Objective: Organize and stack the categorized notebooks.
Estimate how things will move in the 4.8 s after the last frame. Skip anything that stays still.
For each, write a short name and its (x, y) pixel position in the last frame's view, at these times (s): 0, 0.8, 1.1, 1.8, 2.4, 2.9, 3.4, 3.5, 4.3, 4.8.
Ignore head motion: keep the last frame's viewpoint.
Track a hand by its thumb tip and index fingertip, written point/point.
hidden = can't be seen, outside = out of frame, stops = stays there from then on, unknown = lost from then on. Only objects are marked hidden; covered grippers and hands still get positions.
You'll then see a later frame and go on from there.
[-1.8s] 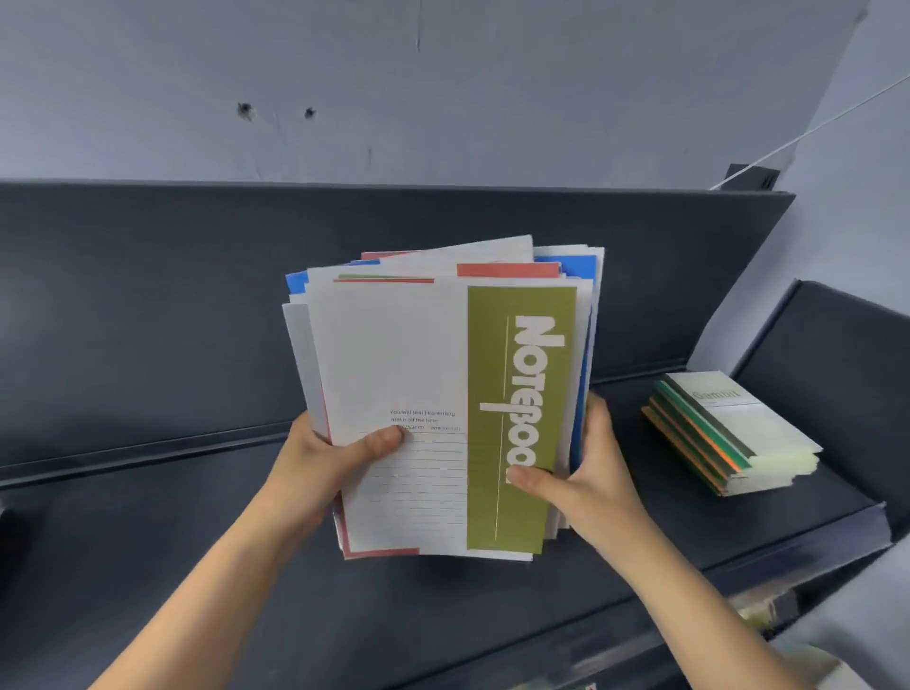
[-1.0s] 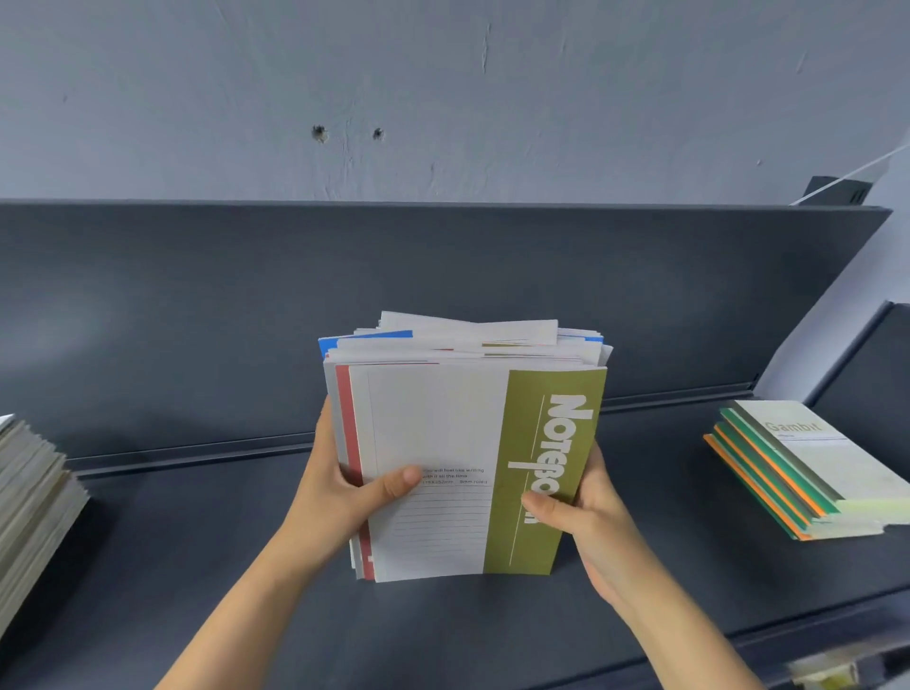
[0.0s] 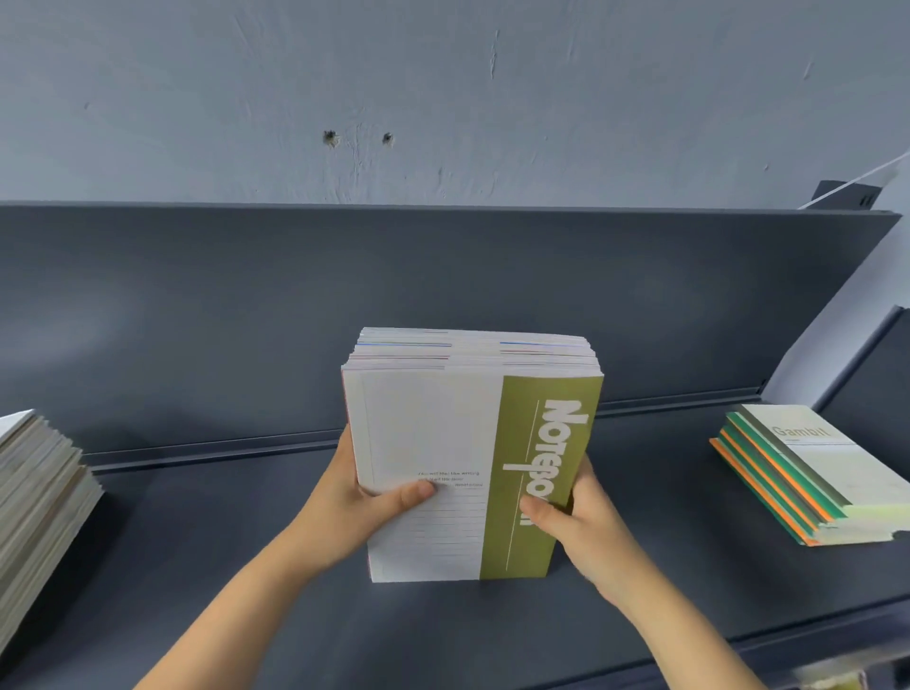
stack of large white and olive-green notebooks: (469, 458) (401, 462) (349, 530) (312, 551) (319, 523) stops
stack of small Gambit notepads: (813, 471) (813, 471) (813, 471) (813, 471) (813, 471) (813, 471) outside outside (887, 428) (867, 431)
left hand: (435, 484)/(408, 418) (363, 441)/(362, 454) (308, 480)/(276, 525) (261, 506)/(231, 558) (353, 526)/(346, 471) (654, 518)/(641, 480) (801, 435)/(768, 473) (806, 446)/(796, 474) (711, 451)/(710, 467) (690, 479)/(677, 442)
right hand: (514, 498)/(527, 438) (461, 465)/(449, 451) (390, 499)/(396, 520) (343, 523)/(355, 532) (433, 552)/(448, 527) (901, 471)/(900, 440) (832, 457)/(814, 480) (832, 457)/(814, 474) (760, 454)/(752, 471) (734, 475)/(741, 430)

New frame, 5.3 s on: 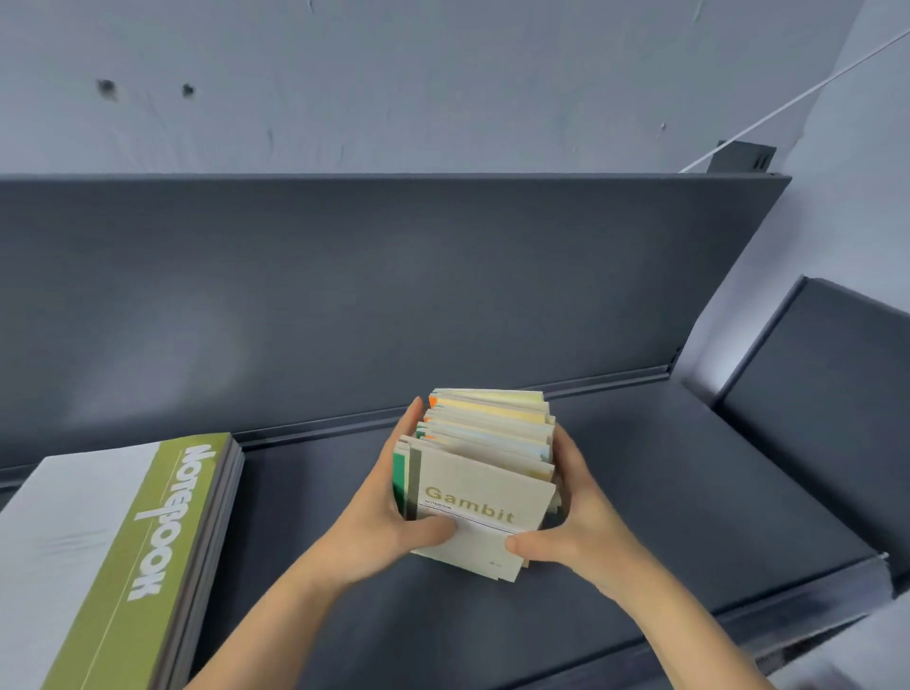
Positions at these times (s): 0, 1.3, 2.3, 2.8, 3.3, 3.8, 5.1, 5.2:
stack of small Gambit notepads: (479, 484) (498, 491) (492, 482) (425, 493) (420, 492) (414, 498) (423, 494) (423, 494)
left hand: (460, 528)/(426, 400) (508, 527)/(432, 401) (491, 509)/(474, 415) (410, 458)/(401, 471) (396, 445)/(398, 471) (375, 486)/(355, 518) outside outside
right hand: (512, 548)/(520, 418) (495, 550)/(495, 449) (521, 523)/(504, 435) (436, 468)/(421, 466) (439, 472)/(424, 471) (441, 501)/(425, 491) (226, 539)/(258, 484) (90, 615)/(188, 538)

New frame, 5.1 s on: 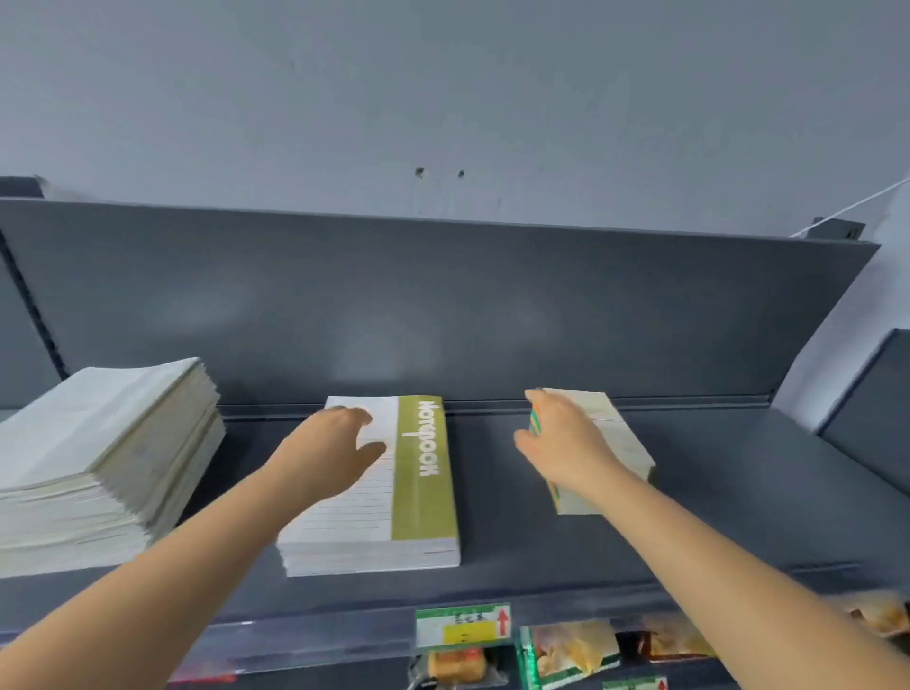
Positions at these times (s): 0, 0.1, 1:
left hand: (383, 437)/(366, 418) (338, 456)/(312, 448) (315, 509)/(306, 516)
right hand: (521, 425)/(524, 404) (450, 455)/(478, 433) (444, 525)/(442, 523)

